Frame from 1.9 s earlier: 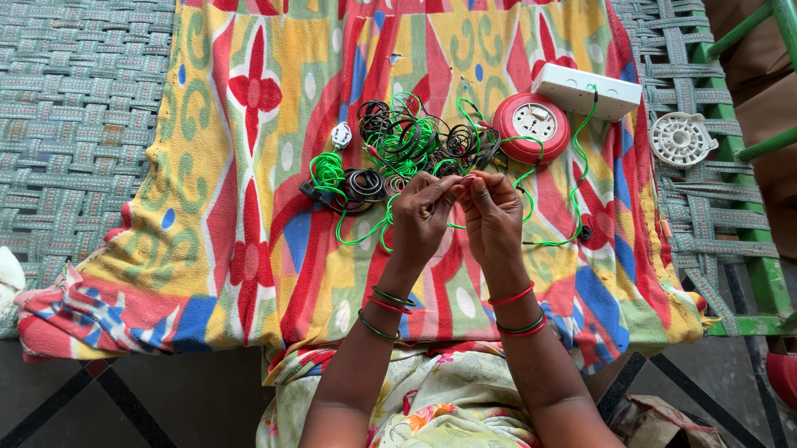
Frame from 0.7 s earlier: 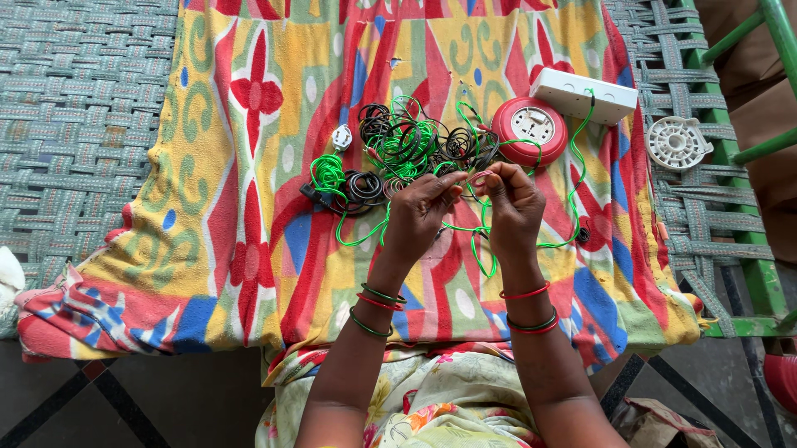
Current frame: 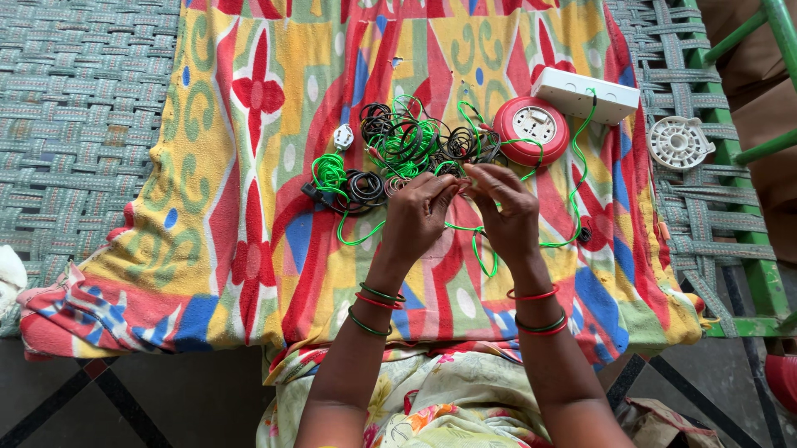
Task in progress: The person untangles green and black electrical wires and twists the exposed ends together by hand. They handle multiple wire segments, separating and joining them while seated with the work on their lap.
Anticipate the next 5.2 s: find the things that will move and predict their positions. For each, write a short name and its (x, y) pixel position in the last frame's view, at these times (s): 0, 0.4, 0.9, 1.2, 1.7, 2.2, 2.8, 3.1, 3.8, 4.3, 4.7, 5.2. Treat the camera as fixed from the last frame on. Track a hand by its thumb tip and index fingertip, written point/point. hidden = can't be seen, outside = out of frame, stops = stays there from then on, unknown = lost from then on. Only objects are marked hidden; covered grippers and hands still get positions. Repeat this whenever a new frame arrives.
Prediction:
small coil of thin red and white wire: (464, 184) (467, 184) (453, 184) (467, 184) (455, 183) (472, 179) (458, 185) (471, 184) (453, 184) (468, 184) (460, 178) (448, 185)
left hand: (457, 187)/(457, 177) (463, 193)/(463, 177) (446, 192)/(450, 179) (454, 194)/(461, 174) (447, 192)/(454, 179) (462, 190)/(463, 171) (453, 190)/(456, 176) (449, 193)/(461, 171) (441, 191)/(449, 177) (447, 190)/(458, 169) (454, 183)/(456, 165) (440, 186)/(441, 173)
right hand: (471, 192)/(469, 169) (476, 185)/(476, 173) (462, 194)/(457, 177) (479, 181)/(477, 173) (467, 189)/(462, 174) (483, 179)/(482, 170) (469, 192)/(466, 178) (482, 178)/(479, 173) (462, 193)/(458, 176) (479, 185)/(479, 171) (479, 183)/(476, 174) (459, 191)/(458, 172)

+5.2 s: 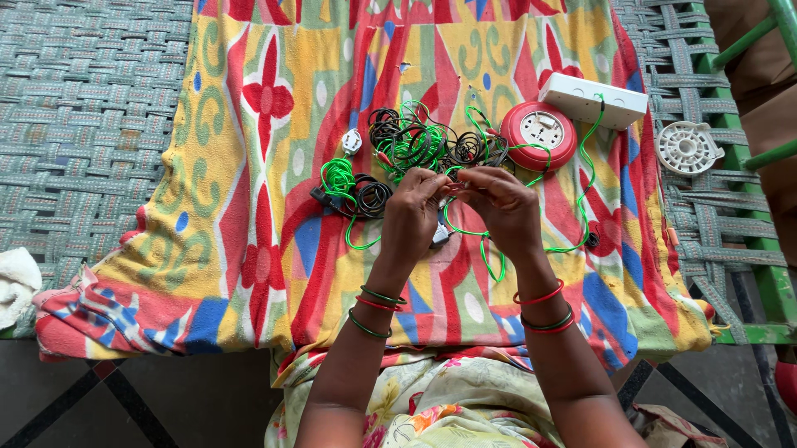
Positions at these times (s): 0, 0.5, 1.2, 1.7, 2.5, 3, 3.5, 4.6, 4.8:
right hand: (464, 194)/(463, 175) (473, 188)/(469, 181) (473, 188)/(470, 183) (460, 201)/(461, 181) (460, 191)/(463, 172) (472, 184)/(470, 174) (461, 186)/(462, 173) (455, 183)/(452, 176) (446, 189)/(445, 178)

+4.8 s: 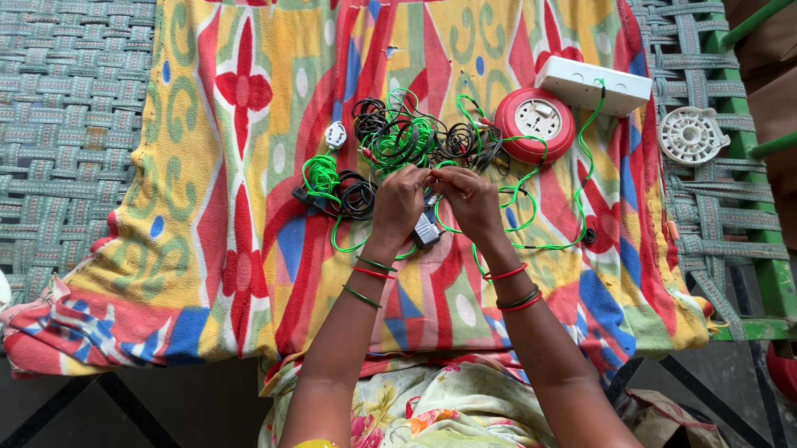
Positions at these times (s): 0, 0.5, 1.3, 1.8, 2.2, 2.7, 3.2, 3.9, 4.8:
left hand: (421, 182)/(428, 170) (435, 173)/(435, 169) (432, 173)/(433, 168) (433, 183)/(437, 169) (424, 180)/(423, 171) (428, 177)/(427, 169) (425, 186)/(426, 176) (428, 188)/(431, 173) (433, 193)/(441, 175)
right hand: (437, 184)/(435, 172) (451, 170)/(448, 165) (443, 177)/(441, 169) (449, 174)/(448, 167) (437, 183)/(434, 171) (441, 179)/(437, 173) (438, 183)/(435, 178) (446, 185)/(442, 174) (452, 185)/(449, 174)

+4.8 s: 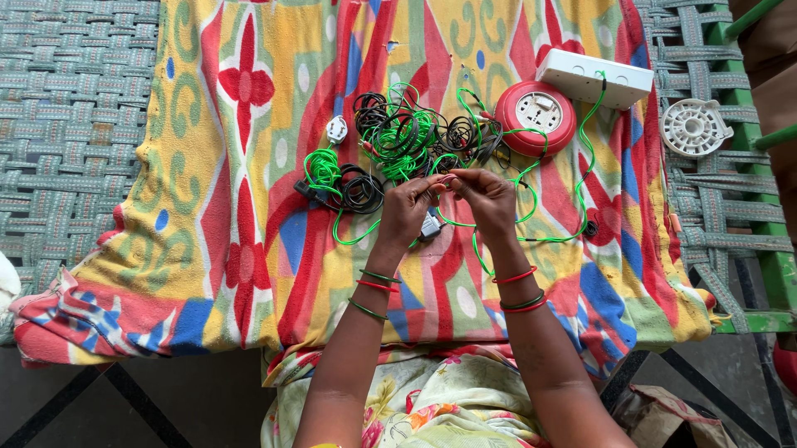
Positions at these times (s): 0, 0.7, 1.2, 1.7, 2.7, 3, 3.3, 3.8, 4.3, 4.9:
small coil of thin red and white wire: (445, 182) (446, 180) (448, 182) (458, 179) (466, 180) (458, 181) (454, 185) (454, 184) (457, 184) (460, 179)
left hand: (436, 190)/(444, 171) (442, 186)/(447, 173) (445, 187)/(443, 175) (446, 185)/(455, 175) (458, 197)/(459, 178) (453, 191)/(451, 179) (450, 198)/(453, 182) (442, 200)/(449, 179) (444, 196)/(446, 177) (449, 193)/(449, 175)
right hand: (455, 182)/(452, 171) (455, 184)/(454, 168) (453, 186)/(460, 162) (464, 178)/(462, 169) (468, 179)/(470, 165) (461, 181)/(460, 169) (462, 186)/(459, 175) (462, 191)/(462, 170) (459, 184)/(454, 176) (465, 180)/(462, 171)

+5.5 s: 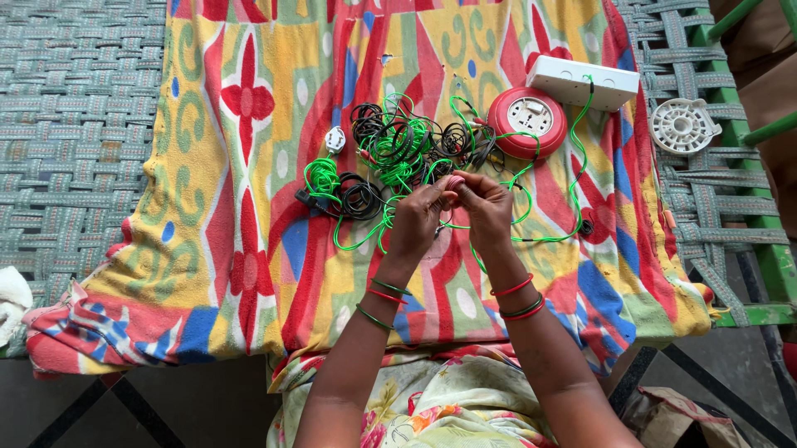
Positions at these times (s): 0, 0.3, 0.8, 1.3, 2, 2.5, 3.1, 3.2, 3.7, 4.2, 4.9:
small coil of thin red and white wire: (455, 183) (445, 187) (450, 185) (452, 184) (454, 180) (447, 182) (443, 187) (444, 186) (438, 185) (444, 191) (473, 192)
left hand: (445, 199)/(450, 173) (434, 202)/(443, 184) (438, 200)/(438, 181) (445, 199)/(445, 176) (445, 194)/(445, 178) (435, 196)/(442, 174) (430, 201)/(440, 180) (430, 201)/(440, 175) (433, 189)/(436, 176) (429, 189)/(430, 191) (458, 195)/(461, 186)
right hand: (459, 184)/(456, 174) (448, 196)/(450, 177) (456, 187)/(450, 179) (455, 183)/(456, 171) (460, 181)/(454, 175) (456, 186)/(452, 174) (448, 191)/(447, 177) (448, 190)/(447, 178) (447, 191)/(444, 183) (451, 194)/(451, 191) (481, 193)/(479, 189)

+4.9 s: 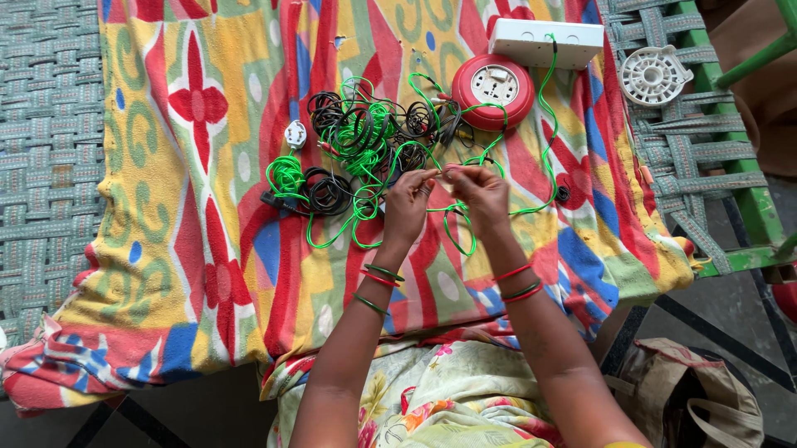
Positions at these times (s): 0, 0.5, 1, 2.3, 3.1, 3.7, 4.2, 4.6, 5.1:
small coil of thin red and white wire: (447, 175) (566, 185) stops
left hand: (432, 180)/(434, 170) (414, 206)/(410, 197) (407, 214)/(402, 198) (393, 210)/(385, 187) (392, 210)/(384, 202) (392, 211)/(386, 196) (394, 212)/(374, 170) (393, 212)/(382, 178) (394, 213)/(382, 174)
right hand: (457, 175)/(454, 170) (572, 176)/(576, 179) (503, 181)/(507, 171) (431, 199)/(422, 195) (437, 189)/(430, 178) (430, 186)/(432, 165) (423, 192)/(426, 162) (418, 185)/(420, 159) (411, 173)/(413, 165)

